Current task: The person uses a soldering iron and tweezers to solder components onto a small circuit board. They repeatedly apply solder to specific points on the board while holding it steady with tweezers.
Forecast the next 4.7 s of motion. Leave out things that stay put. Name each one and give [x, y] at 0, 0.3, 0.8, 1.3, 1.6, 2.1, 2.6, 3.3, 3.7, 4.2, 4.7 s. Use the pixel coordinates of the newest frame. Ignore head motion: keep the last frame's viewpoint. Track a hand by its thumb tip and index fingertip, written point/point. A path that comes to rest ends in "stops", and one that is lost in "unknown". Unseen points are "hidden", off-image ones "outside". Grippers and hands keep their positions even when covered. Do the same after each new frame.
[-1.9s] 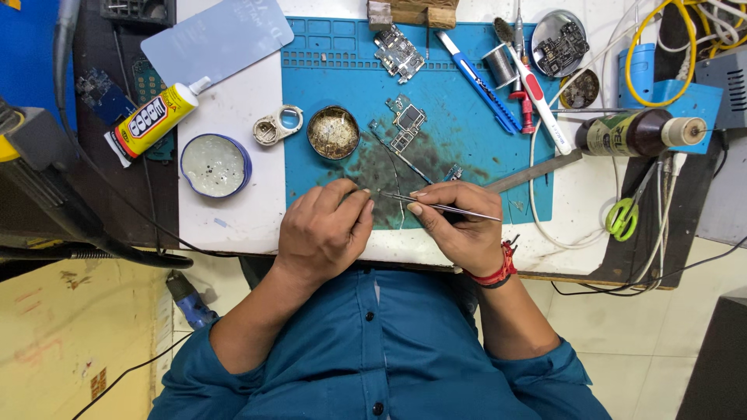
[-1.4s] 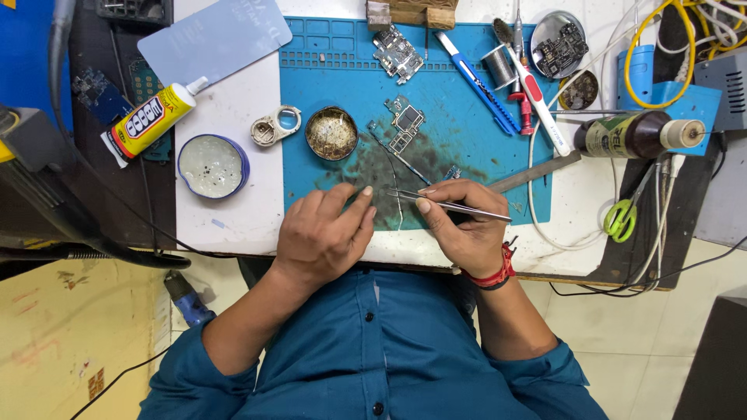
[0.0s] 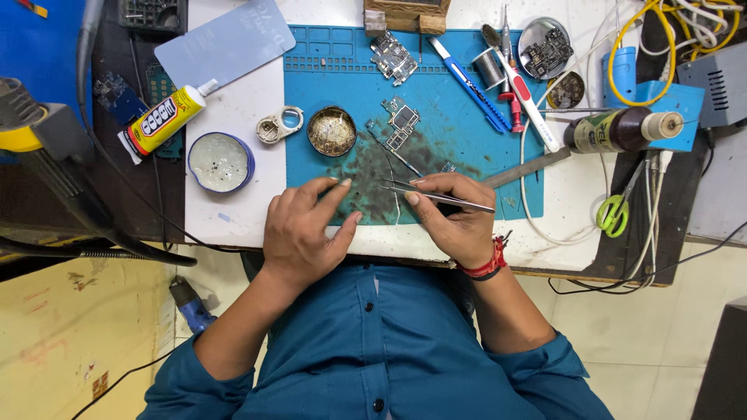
metal tweezers: [439, 197] [435, 199] [405, 221] [404, 219] [407, 219] [501, 187] [515, 186] [503, 193] [459, 201] [449, 195] [452, 197]
small circuit board with long thin arm: [399, 128] [399, 128] [399, 128] [399, 128] [399, 128] [402, 128] [382, 152] [380, 163] stops
left hand: [355, 218]/[346, 183] [356, 218]/[342, 179] [349, 213]/[340, 180] [349, 215]/[341, 183] [348, 215]/[341, 184] [391, 203]/[416, 165] [391, 196]/[404, 176] [374, 201]/[375, 179] [367, 197]/[362, 174] stops
right hand: [411, 195]/[419, 185] [407, 201]/[415, 185] [385, 219]/[386, 204] [385, 219]/[389, 205] [386, 218]/[389, 206] [529, 193]/[521, 187] [538, 190]/[530, 187] [531, 191]/[519, 186] [439, 193]/[446, 184] [429, 187]/[434, 178] [429, 188]/[437, 177]

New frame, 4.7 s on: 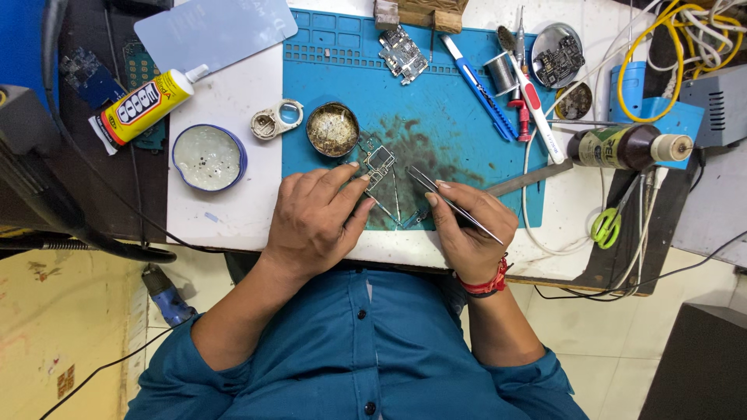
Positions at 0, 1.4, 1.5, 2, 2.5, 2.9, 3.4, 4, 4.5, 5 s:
metal tweezers: [455, 207] [453, 209] [453, 208] [439, 235] [495, 211] [476, 236] [390, 343] [386, 269] [383, 215] [479, 190]
black and yellow hot air gun with hose: [14, 170] [14, 170] [14, 170] [14, 170] [14, 170] outside [202, 179] [434, 251] [131, 317] [232, 291]
left hand: [368, 206]/[363, 177] [369, 206]/[363, 177] [370, 206]/[362, 177] [372, 224]/[379, 210] [189, 238]/[166, 219] [46, 217]/[14, 212] [191, 296]/[151, 271] [370, 309]/[352, 279] outside/[31, 366] [202, 293]/[189, 273]
right hand: [432, 196]/[441, 185] [428, 197]/[438, 189] [428, 198]/[438, 190] [408, 237]/[420, 221] [483, 200]/[492, 195] [461, 231]/[454, 202] [372, 342]/[372, 366] [382, 281]/[389, 283] [346, 229]/[361, 207] [465, 189]/[482, 148]

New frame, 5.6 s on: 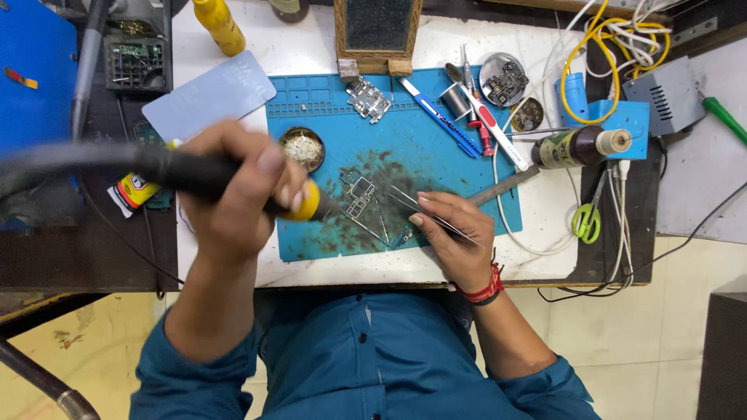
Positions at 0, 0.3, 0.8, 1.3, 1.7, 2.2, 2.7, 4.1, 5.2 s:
metal tweezers: [435, 217] [440, 214] [440, 217] [440, 219] [433, 225] [416, 228] [415, 230] [414, 230] [435, 224]
black and yellow hot air gun with hose: [263, 192] [280, 154] [276, 151] [279, 154] [289, 153] stops
left hand: [273, 152]/[265, 179] [296, 114]/[285, 141] [286, 119]/[276, 145] [288, 116]/[278, 140] [304, 118]/[294, 139] [307, 123]/[297, 143] stops
right hand: [417, 219]/[423, 201] [418, 218]/[422, 202] [418, 217]/[422, 203] [420, 220]/[423, 206] [410, 220]/[415, 206] [397, 224]/[401, 211] [394, 223]/[399, 212] [393, 222]/[398, 211] [415, 219]/[418, 202]

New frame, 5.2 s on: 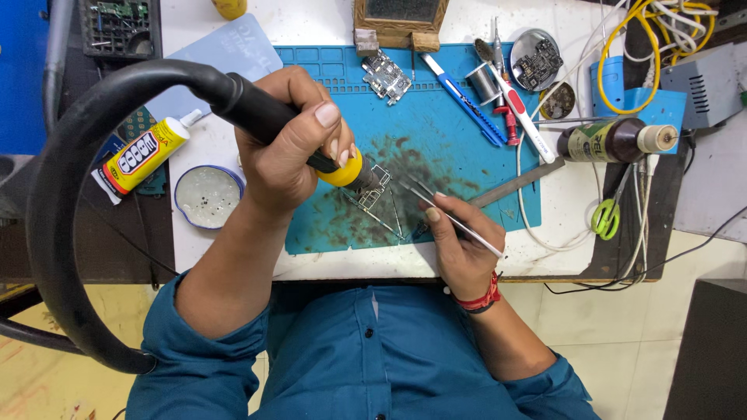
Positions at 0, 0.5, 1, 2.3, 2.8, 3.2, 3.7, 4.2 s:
metal tweezers: [453, 218] [413, 222] [460, 207] [437, 213] stops
right hand: [430, 211]/[436, 195] [395, 225]/[393, 212] [445, 202]/[453, 172] [415, 201]/[423, 196] stops

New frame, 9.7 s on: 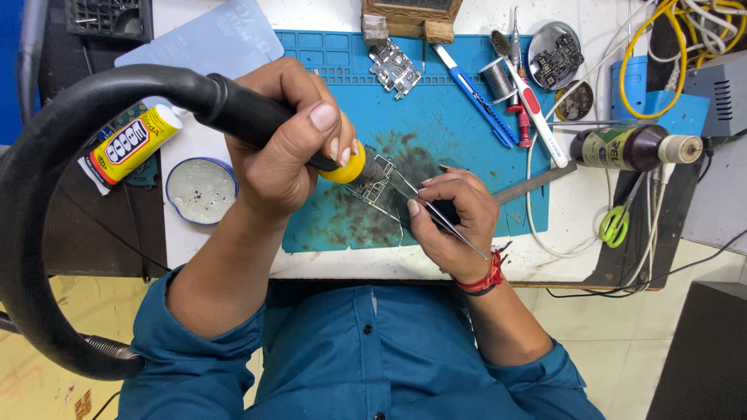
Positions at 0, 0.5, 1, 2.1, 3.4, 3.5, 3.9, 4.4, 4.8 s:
metal tweezers: [437, 215] [437, 215] [447, 215] [464, 214] [468, 208] [469, 205] [467, 202] [484, 224] [459, 215]
black and yellow hot air gun with hose: [302, 141] [303, 141] [302, 141] outside outside stops
round blue tin of flux paste: [201, 191] [201, 191] [201, 191] [201, 191] [201, 191] [201, 191] [201, 191] [340, 200] [379, 196]
left hand: [326, 112]/[315, 139] [324, 110]/[314, 137] [318, 108]/[308, 136] outside [374, 211]/[366, 164] [360, 217]/[341, 171] [236, 205]/[117, 179] [360, 226]/[308, 163] [389, 222]/[356, 160]
right hand: [414, 202]/[424, 198] [414, 202]/[426, 198] [423, 200]/[435, 196] [444, 198]/[455, 191] [449, 195]/[464, 185] [452, 193]/[467, 183] [447, 196]/[465, 182] [462, 220]/[478, 207] [440, 215]/[451, 205]

